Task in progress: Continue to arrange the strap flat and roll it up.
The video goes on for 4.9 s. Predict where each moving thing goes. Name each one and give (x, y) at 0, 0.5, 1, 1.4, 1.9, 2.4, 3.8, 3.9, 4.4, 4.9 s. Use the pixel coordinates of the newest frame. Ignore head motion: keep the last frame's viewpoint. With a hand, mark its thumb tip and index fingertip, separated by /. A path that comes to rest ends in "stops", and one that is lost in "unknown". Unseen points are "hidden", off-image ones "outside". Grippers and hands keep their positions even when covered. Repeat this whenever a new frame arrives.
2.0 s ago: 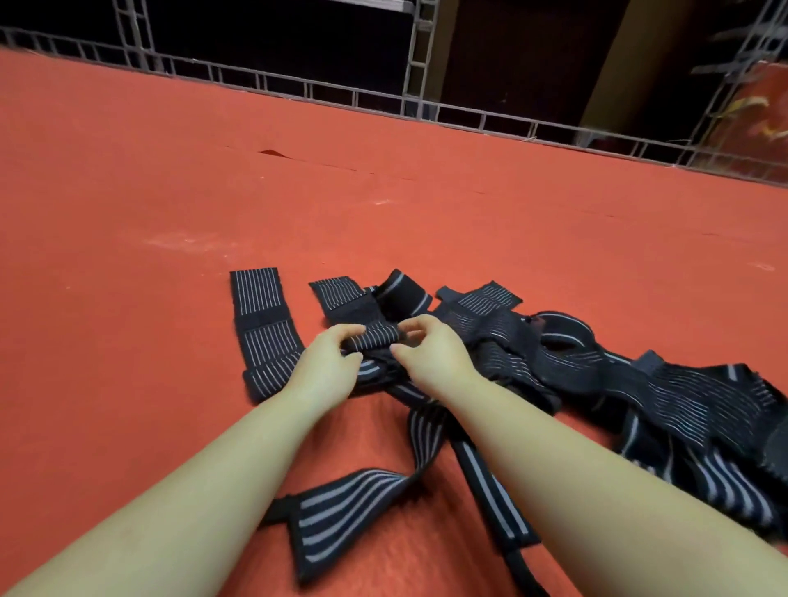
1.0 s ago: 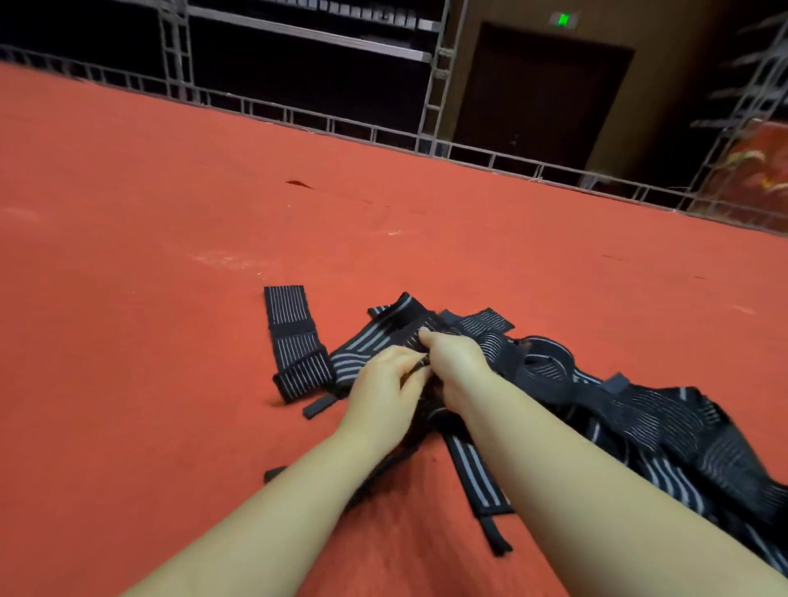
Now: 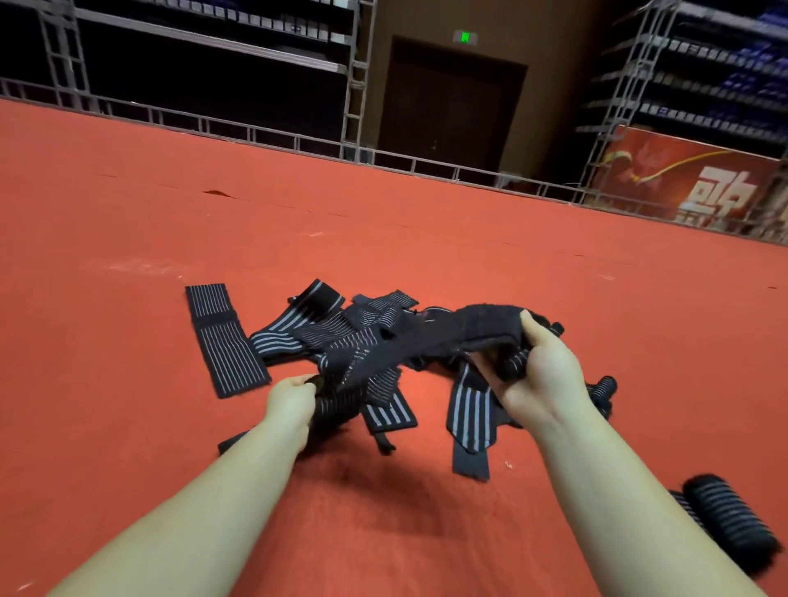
black pinstriped elastic strap: (437, 335) (532, 368) (465, 434) (420, 503) (390, 506) (377, 542) (434, 560) (435, 563) (423, 579) (423, 579)
black pinstriped elastic strap: (345, 388) (371, 423) (351, 439) (351, 439) (351, 439) (351, 439) (351, 439) (351, 439) (329, 432) (356, 434)
left hand: (314, 388)/(324, 372) (293, 407)/(291, 373) (390, 463)/(399, 456) (308, 497)/(325, 502) (254, 500)/(263, 489) (230, 544)/(250, 566) (435, 562)/(440, 539) (409, 523)/(415, 511) (263, 444)/(270, 437) (314, 430)/(317, 432)
right hand: (507, 308)/(491, 308) (569, 338)/(547, 344) (516, 452)/(493, 415) (463, 512)/(459, 492) (477, 512)/(474, 499) outside/(484, 573) (560, 552)/(587, 508) (516, 524)/(533, 482) (340, 429)/(357, 397) (379, 439)/(374, 420)

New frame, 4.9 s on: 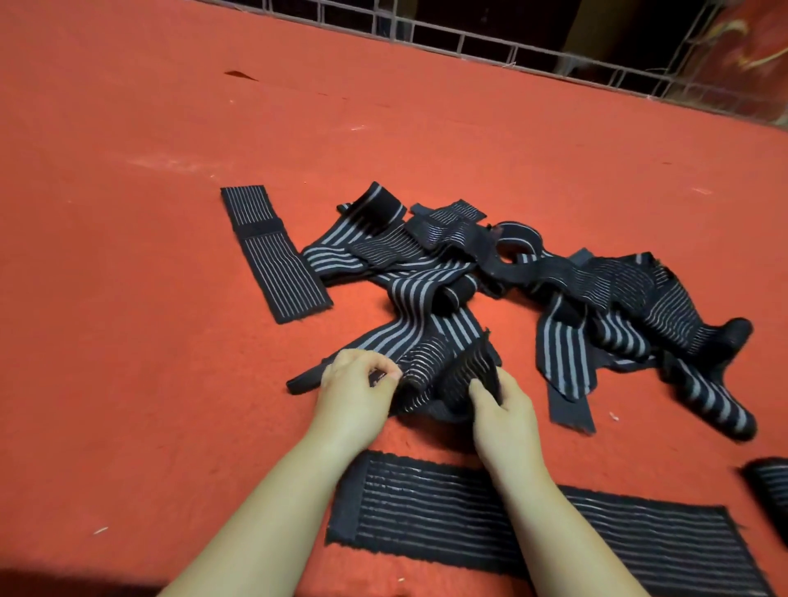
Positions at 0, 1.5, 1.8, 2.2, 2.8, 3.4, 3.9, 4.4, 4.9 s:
black pinstriped elastic strap: (441, 375) (556, 476) (655, 526) (558, 462) (488, 515) (495, 529) (507, 515) (540, 515) (531, 509)
left hand: (394, 370)/(401, 374) (481, 418)/(479, 385) (514, 444)/(579, 430) (403, 418)/(402, 447) (353, 484)/(345, 503) (352, 480)/(341, 480) (345, 483)/(343, 471) (549, 529)/(528, 510) (526, 518)/(526, 508)
right hand: (472, 385)/(463, 362) (630, 481)/(697, 417) (521, 500)/(529, 421) (568, 399)/(571, 414) (452, 467)/(475, 484) (474, 533)/(485, 506) (561, 511)/(604, 513) (632, 522)/(676, 513) (650, 507)/(663, 478)

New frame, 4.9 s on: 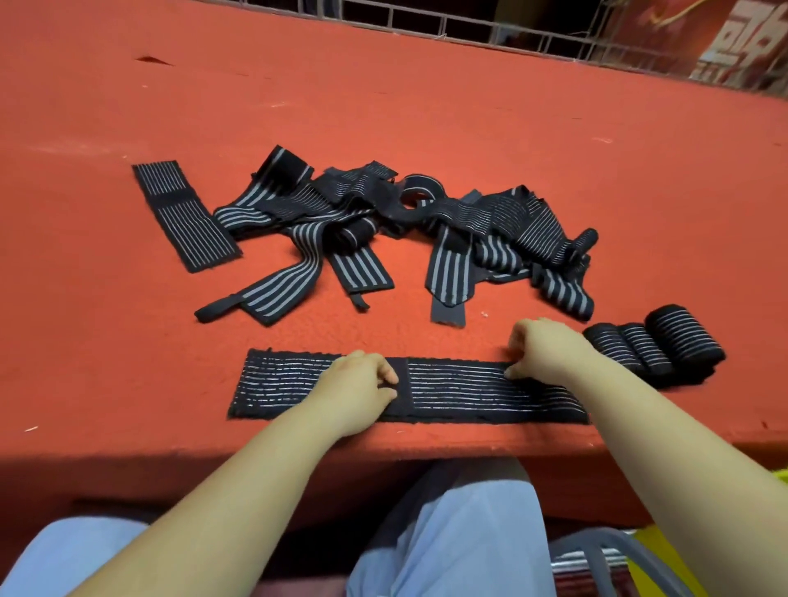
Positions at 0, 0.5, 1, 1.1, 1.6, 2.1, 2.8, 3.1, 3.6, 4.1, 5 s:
black pinstriped elastic strap: (412, 388) (394, 394) (298, 454) (301, 440) (355, 427) (350, 414) (353, 416) (352, 415) (359, 414) (353, 413) (354, 407)
left hand: (395, 384)/(395, 377) (264, 372)/(234, 372) (304, 332)/(310, 340) (316, 344)/(323, 353) (348, 350)/(353, 358) (338, 346)/(347, 343) (343, 358)/(348, 350) (342, 366)/(341, 354) (348, 367)/(349, 354) (340, 372)/(341, 354) (348, 370)/(348, 346)
right hand: (501, 371)/(513, 349) (368, 369)/(389, 363) (324, 432)/(352, 423) (323, 407)/(335, 392) (355, 343)/(350, 349) (366, 345)/(346, 349) (363, 370)/(360, 339) (359, 344)/(352, 364) (360, 369)/(361, 343) (360, 339)/(352, 363) (361, 364)/(357, 344)

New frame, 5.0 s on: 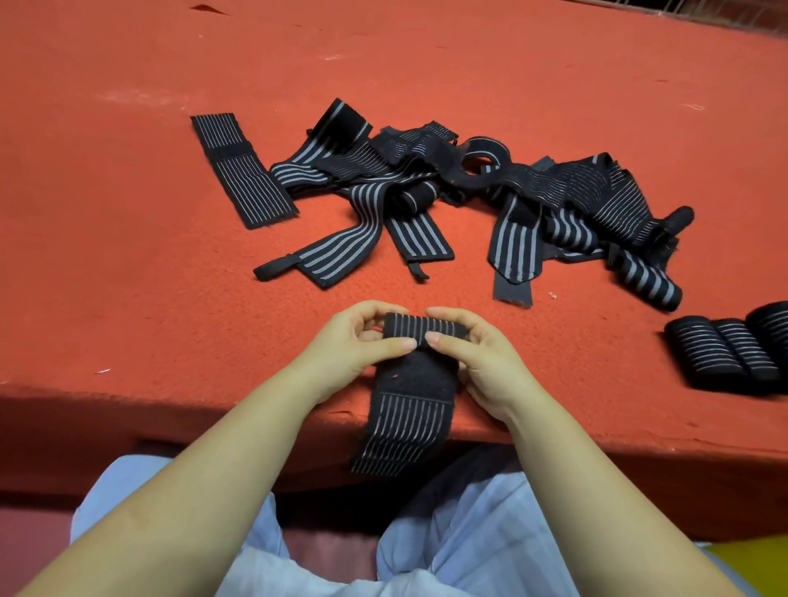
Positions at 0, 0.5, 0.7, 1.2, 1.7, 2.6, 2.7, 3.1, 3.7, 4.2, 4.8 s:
black pinstriped elastic strap: hidden hidden hidden hidden hidden (450, 314) (451, 316) (439, 340) (425, 337) (424, 332) (437, 344)
black pinstriped elastic strap: (414, 382) (412, 383) (415, 377) (411, 377) (408, 376) (454, 353) (457, 362) (429, 374) (419, 369) (421, 345) (437, 351)
left hand: (410, 343)/(412, 317) (401, 343)/(402, 320) (409, 345)/(411, 313) (402, 336)/(407, 318) (402, 334)/(412, 318) (460, 321)/(456, 295) (458, 325)/(457, 286) (440, 277)/(440, 306) (424, 273)/(426, 300) (409, 271)/(414, 320) (442, 283)/(450, 340)
right hand: (423, 337)/(420, 316) (430, 301)/(408, 326) (426, 333)/(423, 320) (431, 316)/(407, 321) (415, 335)/(413, 321) (465, 260)/(439, 320) (465, 277)/(447, 301) (444, 295)/(433, 315) (443, 302)/(421, 318) (425, 327)/(440, 270) (451, 326)/(448, 315)

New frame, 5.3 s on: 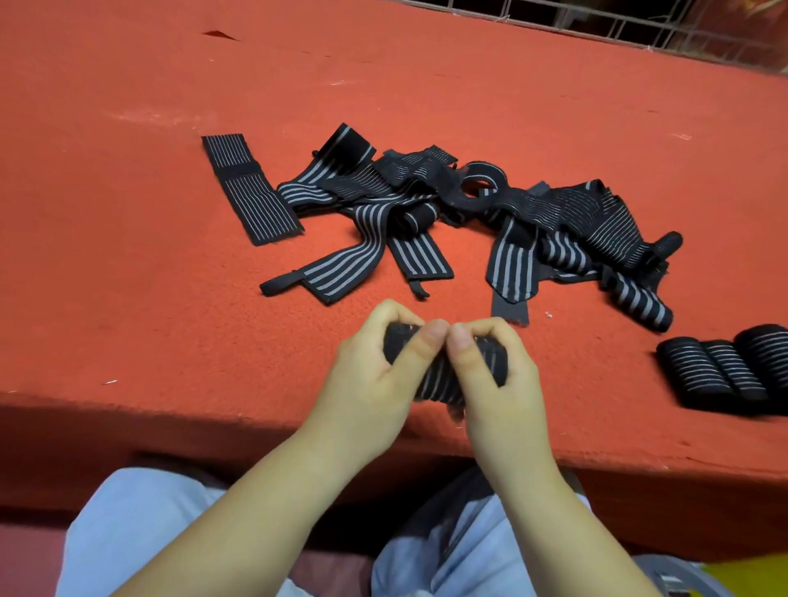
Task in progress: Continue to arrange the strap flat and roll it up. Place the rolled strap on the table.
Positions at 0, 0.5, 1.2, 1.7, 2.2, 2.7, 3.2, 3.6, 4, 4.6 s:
black pinstriped elastic strap: (443, 361) (453, 357) (447, 342) (522, 300) (735, 313) (741, 347) stops
black pinstriped elastic strap: (443, 361) (453, 357) (447, 342) (522, 300) (735, 313) (741, 347) stops
left hand: (459, 323)/(430, 341) (457, 303)/(449, 342) (446, 360)/(439, 327) (490, 287)/(497, 290) (695, 329)/(685, 317) (716, 370)/(716, 360) (654, 321)/(668, 310) (421, 251)/(434, 239) (267, 238)/(258, 224) (291, 217)/(292, 219)
right hand: (452, 330)/(448, 352) (453, 351)/(461, 342) (456, 329)/(402, 341) (511, 291)/(509, 316) (728, 308)/(716, 319) (745, 340)/(753, 345) (697, 320)/(698, 302) (458, 282)/(462, 272) (309, 228)/(312, 225) (278, 203)/(286, 214)

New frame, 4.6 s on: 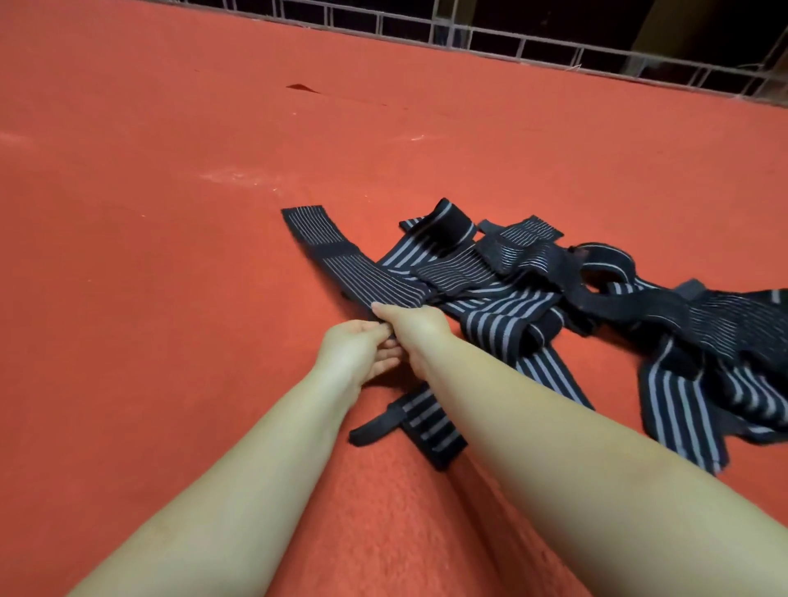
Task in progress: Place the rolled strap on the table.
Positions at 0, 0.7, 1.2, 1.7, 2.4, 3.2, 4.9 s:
black pinstriped elastic strap: (351, 268) (527, 346) (652, 577) outside outside outside outside
black pinstriped elastic strap: (634, 305) (634, 305) (634, 305) (634, 305) (634, 305) (634, 305) (780, 495)
left hand: (388, 325)/(392, 333) (449, 314)/(452, 296) unknown
right hand: (372, 305)/(381, 321) (607, 431)/(632, 432) outside outside outside outside outside

